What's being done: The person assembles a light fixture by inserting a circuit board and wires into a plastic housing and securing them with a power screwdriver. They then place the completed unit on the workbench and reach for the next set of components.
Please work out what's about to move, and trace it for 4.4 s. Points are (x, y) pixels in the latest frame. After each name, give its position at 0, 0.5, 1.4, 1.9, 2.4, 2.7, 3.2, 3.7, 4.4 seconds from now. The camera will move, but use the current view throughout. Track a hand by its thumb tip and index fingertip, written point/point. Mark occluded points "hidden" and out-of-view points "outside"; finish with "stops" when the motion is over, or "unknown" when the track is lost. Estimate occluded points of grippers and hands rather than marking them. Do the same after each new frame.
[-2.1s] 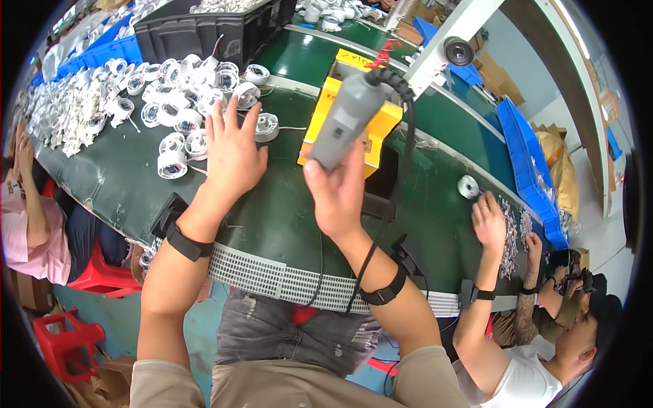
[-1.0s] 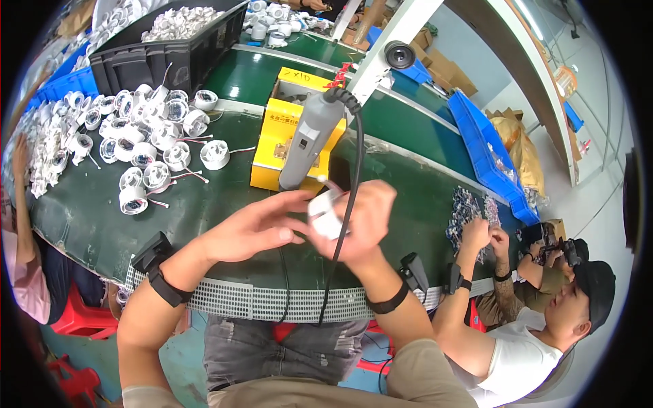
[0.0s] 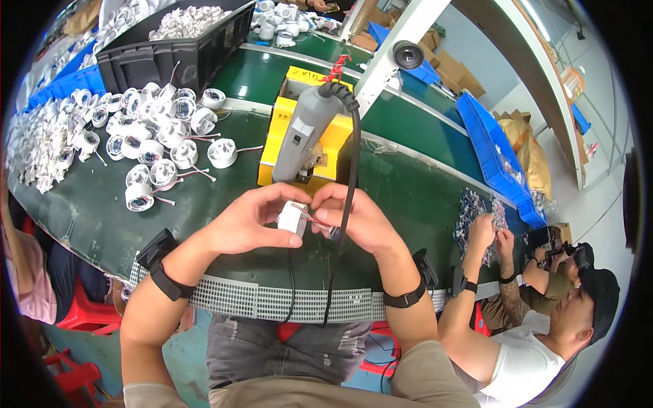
gray electric screwdriver: (304, 133) (304, 133) (304, 133) (304, 133) (304, 133) (304, 133) (304, 133) (304, 133) (396, 117)
white round light housing with wires: (293, 219) (284, 215) (287, 211) (291, 207) (293, 210) (297, 211) (297, 211) (296, 223) (278, 229)
left hand: (299, 242)/(310, 200) (284, 185)/(305, 200) (283, 183)/(308, 191) (281, 186)/(307, 180) (287, 194)/(311, 169) (289, 196)/(311, 173) (288, 194)/(306, 171) (305, 226)/(313, 188) (287, 227)/(296, 216)
right hand: (319, 214)/(312, 209) (323, 211)/(321, 211) (317, 210)/(325, 215) (311, 224)/(324, 204) (314, 217)/(309, 202) (308, 215)/(311, 200) (302, 212)/(311, 188) (308, 219)/(306, 199) (371, 118)/(378, 94)

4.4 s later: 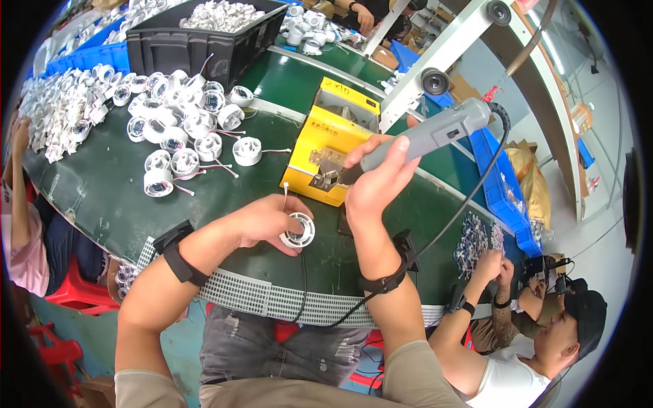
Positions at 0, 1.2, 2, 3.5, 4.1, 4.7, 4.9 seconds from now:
gray electric screwdriver: (420, 140) (362, 163) (344, 161) (305, 135) (318, 155) (299, 144) (284, 149)
white round light housing with wires: (297, 231) (290, 211) (292, 212) hidden hidden hidden hidden
left hand: (302, 230)/(311, 221) (297, 205)/(302, 202) (295, 206)/(304, 202) (233, 144)/(238, 123) (201, 135)/(198, 130) (234, 143)/(237, 124) (261, 179)/(267, 162)
right hand: (398, 138)/(405, 116) (353, 176)/(357, 140) (334, 177)/(338, 142) (271, 168)/(317, 139) (279, 181)/(313, 150) (265, 178)/(302, 141) (260, 188)/(289, 146)

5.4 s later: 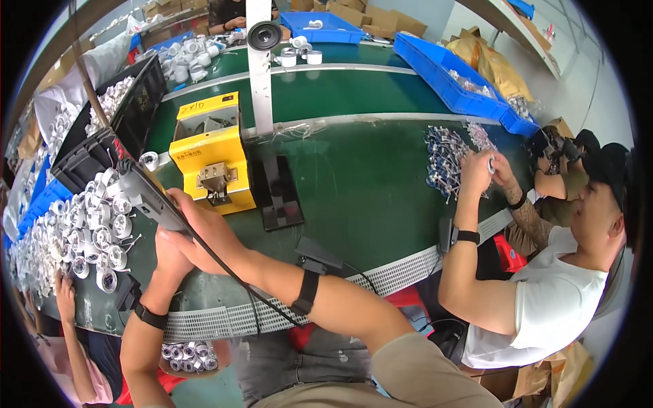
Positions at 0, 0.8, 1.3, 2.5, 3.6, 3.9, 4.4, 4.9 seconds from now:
gray electric screwdriver: (151, 198) (143, 200) (153, 190) (160, 178) (168, 172) (202, 165) (194, 176) (169, 181)
left hand: (203, 226)/(195, 204) (194, 242)/(179, 218) (194, 232)/(182, 210) (201, 231)/(201, 216) (201, 225)/(198, 218) (210, 222)/(205, 215) (209, 221)/(204, 214) (198, 228)/(196, 216)
right hand: (167, 235)/(173, 189) (164, 238)/(166, 187) (171, 228)/(176, 182) (180, 222)/(186, 173) (184, 222)/(189, 174) (198, 212)/(205, 169) (195, 214)/(200, 166) (189, 213)/(188, 161)

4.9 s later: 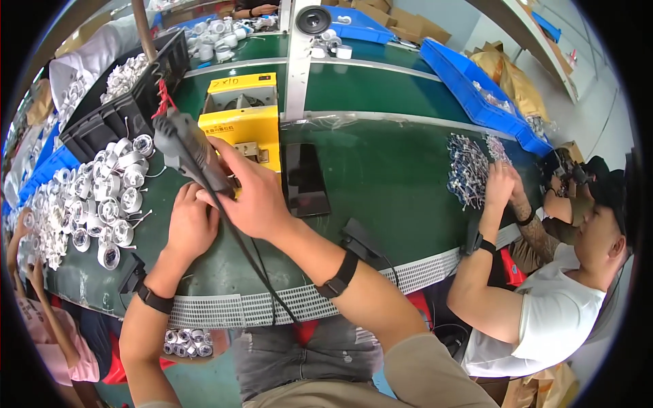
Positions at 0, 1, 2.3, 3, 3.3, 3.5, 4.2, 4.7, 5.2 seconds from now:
gray electric screwdriver: (192, 155) (201, 140) (241, 136) (241, 136) (241, 136) (241, 136) (241, 136) (243, 129) (291, 94)
white round light housing with wires: hidden (413, 159) (230, 241) (239, 242) (243, 242) (247, 243) (237, 247) (239, 251) (243, 250)
left hand: (213, 210)/(212, 197) (213, 208)/(212, 194) (254, 241)/(269, 212) (251, 226)/(272, 212) (253, 226)/(274, 213) (255, 228)/(276, 215) (261, 245)/(269, 227) (257, 255)/(274, 234) (260, 250)/(276, 236)
right hand: (209, 191)/(217, 135) (220, 178)/(245, 122) (268, 254)/(257, 226) (272, 243)/(264, 225) (273, 242)/(269, 226) (280, 242)/(279, 229) (264, 239)/(261, 223) (231, 189)/(244, 140) (254, 113)/(273, 75)

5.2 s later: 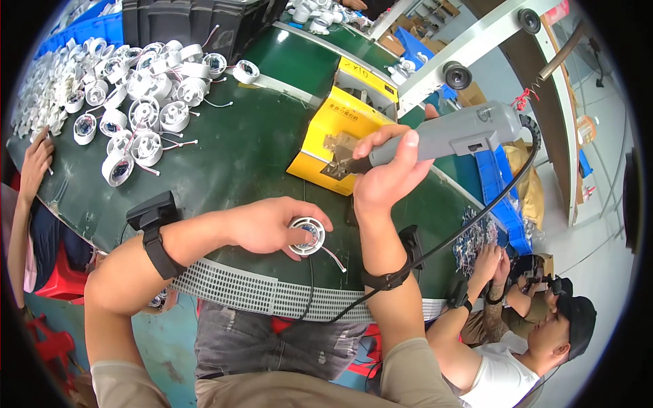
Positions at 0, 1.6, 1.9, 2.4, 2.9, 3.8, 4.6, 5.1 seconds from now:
gray electric screwdriver: (441, 137) (424, 184) (412, 179) (425, 198) (362, 168) (282, 145) (316, 143) (273, 122)
white round light housing with wires: (305, 236) (305, 229) (303, 228) (286, 203) (231, 97) stops
left hand: (314, 240)/(330, 232) (314, 235)/(322, 221) (316, 233)/(323, 223) (290, 202)/(304, 189) (236, 148)/(231, 132) (216, 149)/(220, 136) (242, 147)/(239, 134) (202, 156)/(207, 132)
right hand: (412, 131)/(427, 106) (395, 197)/(389, 150) (382, 195)/(376, 151) (410, 222)/(395, 160) (327, 191)/(340, 153) (267, 188)/(313, 137) (284, 192)/(316, 148) (246, 193)/(297, 125)

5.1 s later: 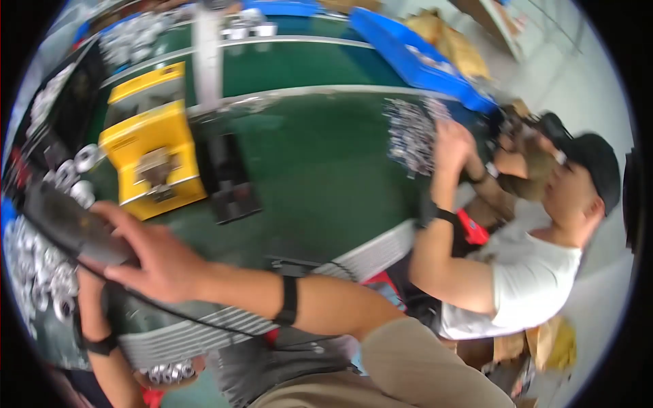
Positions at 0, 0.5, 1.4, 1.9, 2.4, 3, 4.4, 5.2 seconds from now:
gray electric screwdriver: (77, 224) (87, 227) (127, 163) (127, 163) (127, 163) (169, 104) (170, 81) (155, 165)
white round light housing with wires: hidden hidden (369, 135) (327, 127) (173, 267) (184, 259) hidden (182, 262)
left hand: (114, 245)/(105, 225) (133, 225)/(125, 199) (115, 225)/(111, 213) (146, 241)/(142, 247) (189, 256)/(201, 226) (193, 256)/(205, 235) unknown
right hand: (117, 274)/(104, 197) (127, 269)/(111, 198) (171, 171)/(196, 112) (319, 144)/(342, 111) (201, 279)/(173, 234) (139, 151)/(156, 93) (150, 101)/(164, 82) (139, 191)/(147, 152)

